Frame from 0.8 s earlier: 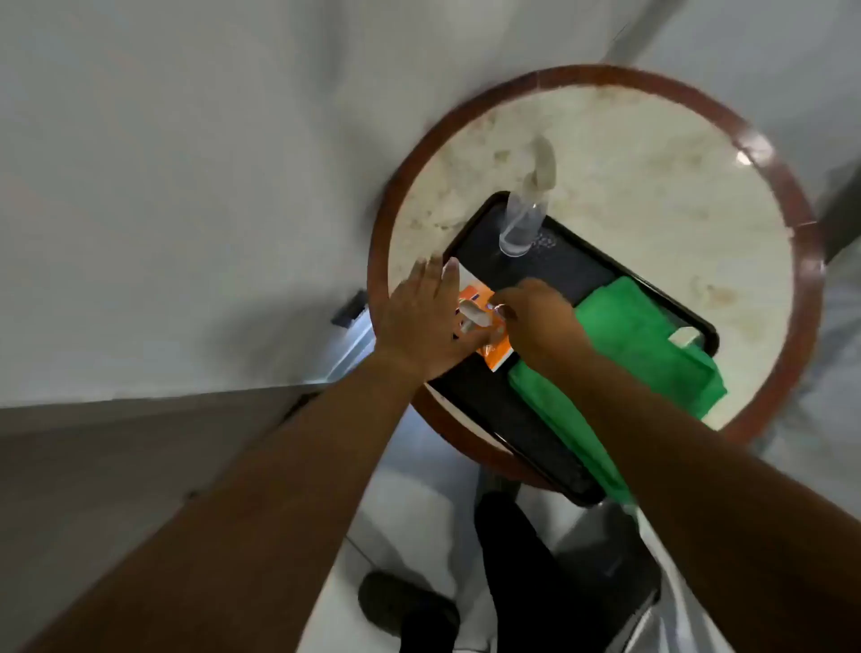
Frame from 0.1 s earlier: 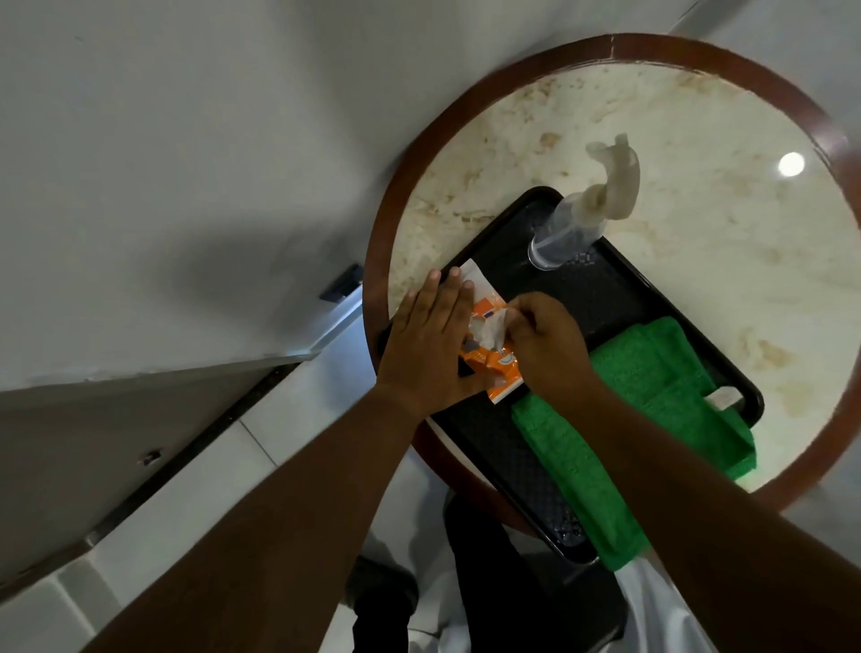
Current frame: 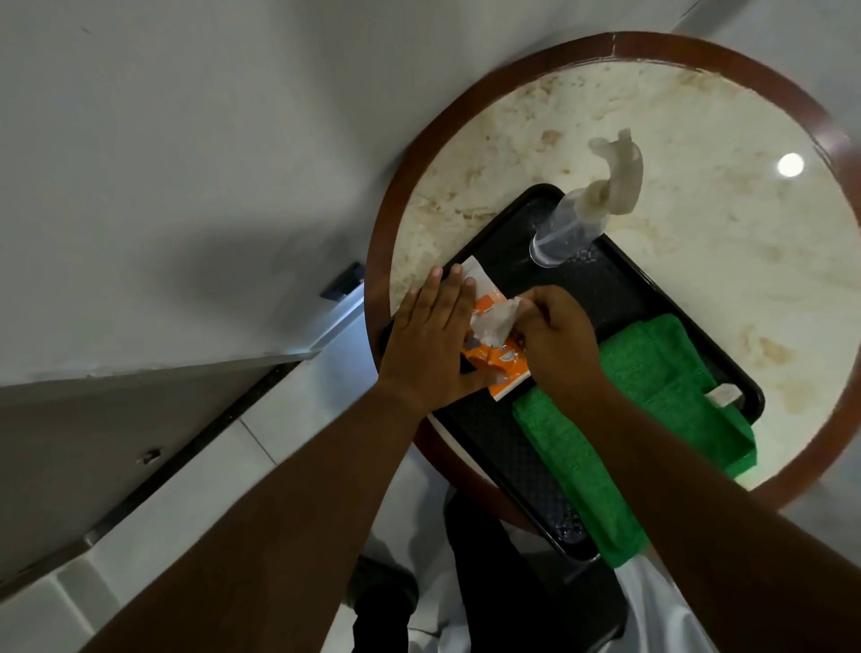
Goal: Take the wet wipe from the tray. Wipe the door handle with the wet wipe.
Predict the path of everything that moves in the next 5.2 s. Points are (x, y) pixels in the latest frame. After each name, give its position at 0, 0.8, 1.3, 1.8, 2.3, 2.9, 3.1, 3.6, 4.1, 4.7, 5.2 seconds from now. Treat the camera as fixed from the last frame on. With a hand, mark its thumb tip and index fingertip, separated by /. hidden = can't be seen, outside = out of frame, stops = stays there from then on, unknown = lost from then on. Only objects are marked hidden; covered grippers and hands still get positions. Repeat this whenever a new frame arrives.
white wet wipe: (495, 322) (333, 486) hidden hidden hidden hidden hidden hidden hidden hidden hidden
left hand: (503, 369)/(462, 279) (329, 465)/(354, 456) unknown
right hand: (527, 301)/(514, 309) (370, 425)/(341, 437) unknown

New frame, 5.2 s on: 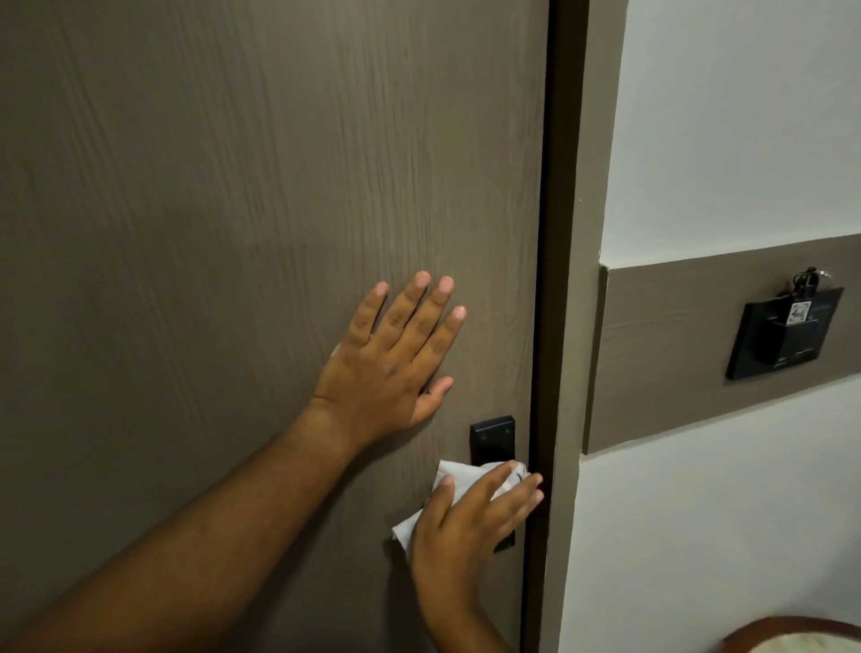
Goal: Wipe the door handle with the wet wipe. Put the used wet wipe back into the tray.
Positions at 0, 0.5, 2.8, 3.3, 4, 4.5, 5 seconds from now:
white wet wipe: (453, 491) (426, 520) hidden (479, 559) (501, 644) outside outside
left hand: (450, 367)/(452, 295) (449, 368)/(452, 293) (443, 371)/(450, 300) (413, 405)/(428, 345) (510, 563)/(516, 519) outside outside
right hand: (437, 475)/(495, 459) (372, 542)/(408, 483) unknown

